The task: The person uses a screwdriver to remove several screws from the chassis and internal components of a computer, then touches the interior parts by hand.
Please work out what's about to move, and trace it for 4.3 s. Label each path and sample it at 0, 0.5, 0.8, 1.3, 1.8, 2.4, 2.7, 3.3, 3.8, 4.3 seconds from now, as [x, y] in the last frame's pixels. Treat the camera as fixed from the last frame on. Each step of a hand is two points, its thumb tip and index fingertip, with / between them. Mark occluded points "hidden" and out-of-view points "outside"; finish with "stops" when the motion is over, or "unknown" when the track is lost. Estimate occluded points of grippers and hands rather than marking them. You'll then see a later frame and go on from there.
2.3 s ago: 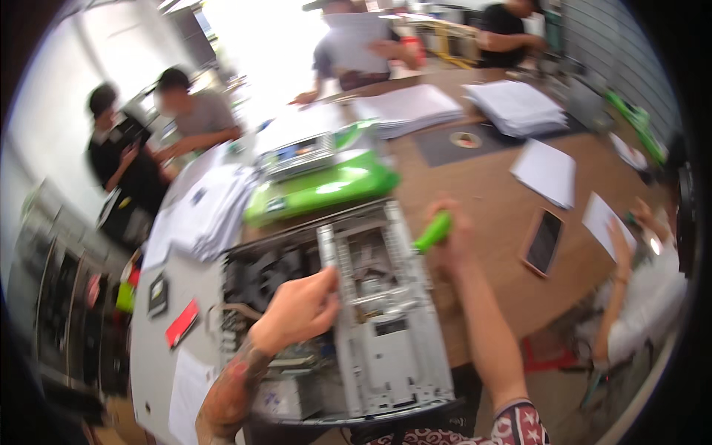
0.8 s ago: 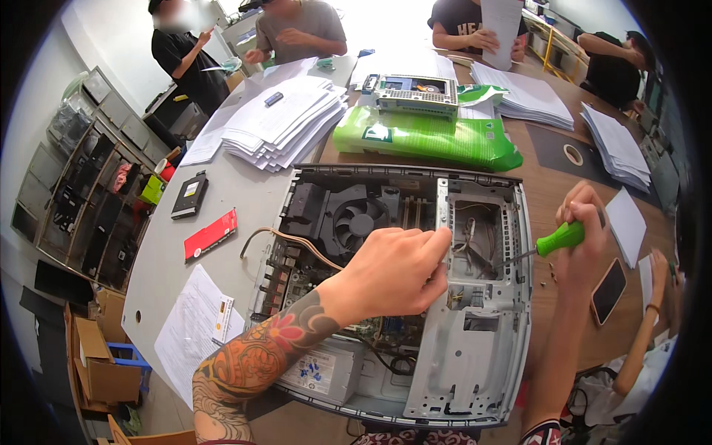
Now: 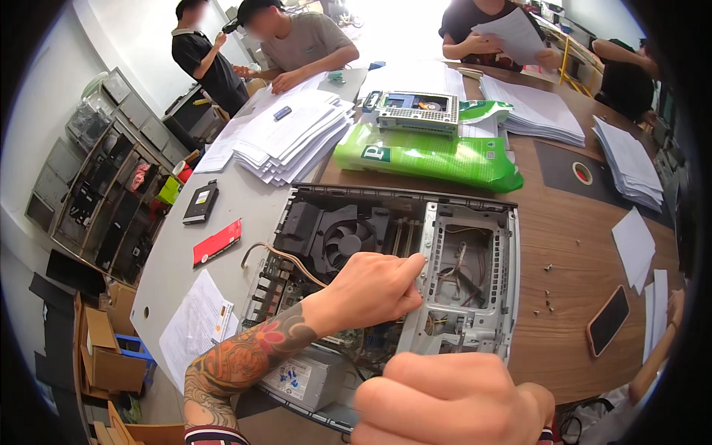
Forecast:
green-handled screwdriver: hidden hidden hidden hidden [521, 248] [499, 258] [467, 206] [468, 205] [452, 220] [479, 186]
left hand: [407, 286]/[402, 277] [407, 288]/[404, 280] [405, 289]/[401, 279] [399, 288]/[398, 282] [403, 276]/[418, 264] [418, 292]/[432, 286] [417, 288]/[429, 280] [410, 285]/[413, 277] [426, 286]/[421, 275] [419, 282]/[423, 274]
right hand: [364, 427]/[368, 409] [363, 424]/[367, 413] [342, 414]/[349, 406] [340, 395]/[347, 385] [463, 243]/[491, 255] [431, 249]/[460, 258] [412, 248]/[443, 253] [398, 261]/[425, 262] [420, 234]/[445, 235] [404, 266]/[431, 263]

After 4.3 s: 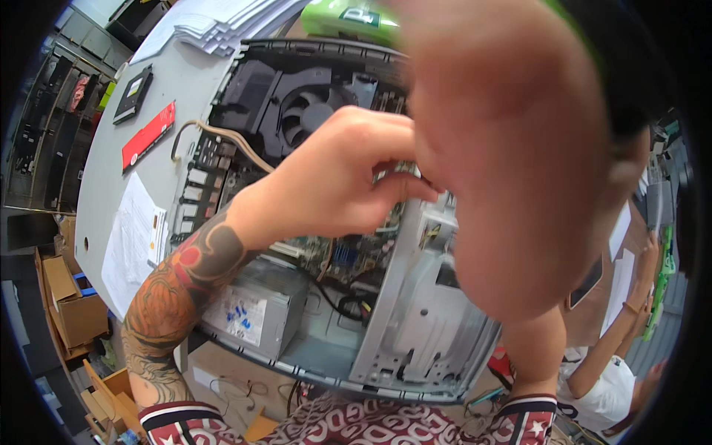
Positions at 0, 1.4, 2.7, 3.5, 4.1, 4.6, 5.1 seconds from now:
green-handled screwdriver: [590, 61] [655, 244] [634, 220] [560, 79] [582, 99] [539, 122] [503, 142]
left hand: [417, 174]/[426, 163] [399, 187]/[422, 166] [405, 137]/[414, 140] [426, 179]/[443, 169] [427, 179]/[435, 169] [422, 179]/[436, 173] [423, 173]/[439, 169]

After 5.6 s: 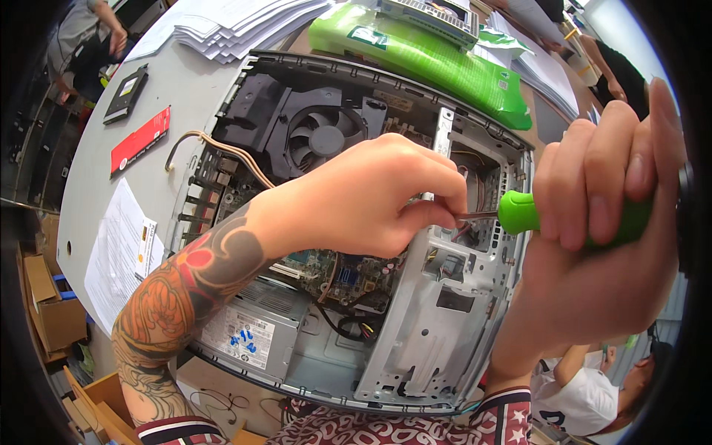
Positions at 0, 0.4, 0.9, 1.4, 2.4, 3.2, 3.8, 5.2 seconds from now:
green-handled screwdriver: [528, 211] [525, 219] [524, 215] [534, 203] [534, 107] [518, 111] [593, 227] [327, 6]
left hand: [428, 214]/[447, 214] [429, 222]/[439, 211] [427, 206]/[424, 204] [426, 206]/[429, 201] [410, 200]/[422, 195] [396, 204]/[419, 195] [395, 217]/[413, 216] [345, 186]/[352, 172]
right hand: [664, 126]/[638, 179] [630, 134]/[592, 91] [530, 13]/[542, 98] [562, 16]/[577, 126] [426, 29]/[434, 120] [421, 93]/[441, 156] [564, 118]/[547, 227] outside/[345, 49]

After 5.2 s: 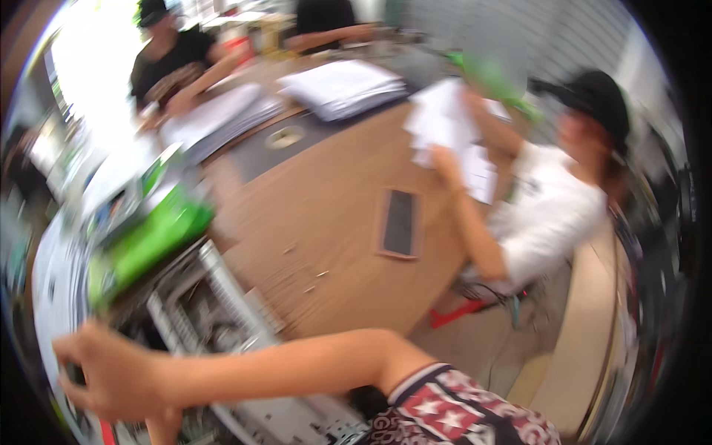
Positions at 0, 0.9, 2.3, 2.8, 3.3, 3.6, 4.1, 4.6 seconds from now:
green-handled screwdriver: [76, 373] [152, 353] [181, 325] [245, 303] [313, 276] [350, 260] [331, 281] [329, 277]
left hand: [177, 378]/[173, 368] [209, 380]/[199, 365] [168, 372]/[171, 354] [93, 383]/[106, 378] [112, 372]/[123, 381] [171, 356]/[160, 357] [187, 366]/[185, 355] [192, 370]/[192, 363]
right hand: [72, 378]/[90, 373] [123, 430]/[130, 398] [111, 322]/[125, 320] unknown

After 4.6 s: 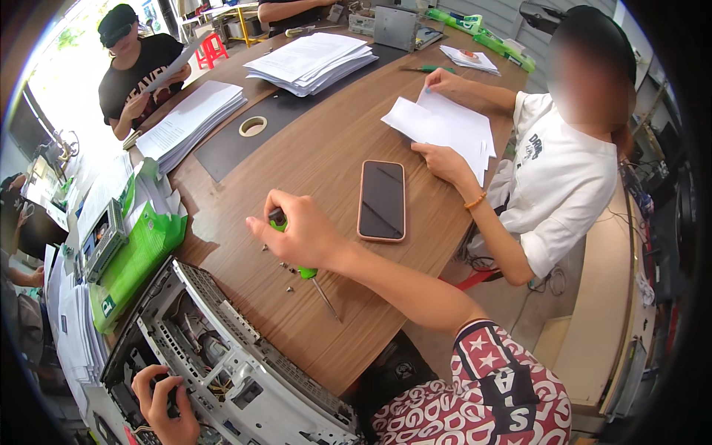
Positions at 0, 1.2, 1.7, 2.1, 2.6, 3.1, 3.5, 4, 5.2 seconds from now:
green-handled screwdriver: [305, 268] [315, 251] stops
right hand: [250, 226]/[269, 224] [448, 244]/[453, 225] [414, 173]/[415, 158] [418, 173]/[418, 160] [420, 180]/[419, 169] [431, 189]/[428, 179] [464, 196]/[454, 189] [476, 176]/[461, 168] [462, 160]/[451, 147]

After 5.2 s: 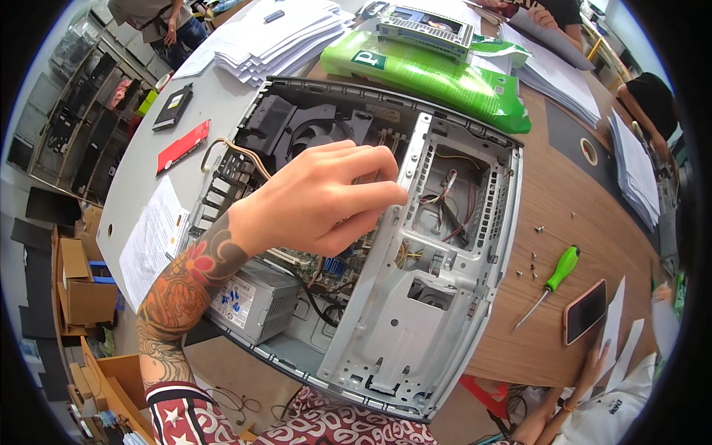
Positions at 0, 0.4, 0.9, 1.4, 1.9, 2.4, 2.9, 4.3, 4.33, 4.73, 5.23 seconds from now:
left hand: [367, 205]/[397, 200] [365, 204]/[396, 200] [334, 204]/[335, 204] [324, 229]/[330, 217] [335, 231]/[342, 222] [326, 225]/[345, 220] [342, 222]/[359, 224] [343, 230]/[344, 217] [345, 230]/[345, 217] [334, 219]/[341, 215] [334, 226]/[357, 218]
right hand: [595, 350]/[603, 335] [596, 352]/[602, 331] [591, 356]/[596, 337] [581, 355]/[589, 338] [572, 353]/[580, 339] [563, 354]/[570, 343] [561, 354]/[566, 345] [572, 232]/[572, 241] [568, 226]/[569, 236] [572, 225]/[571, 237] [551, 229]/[553, 239]

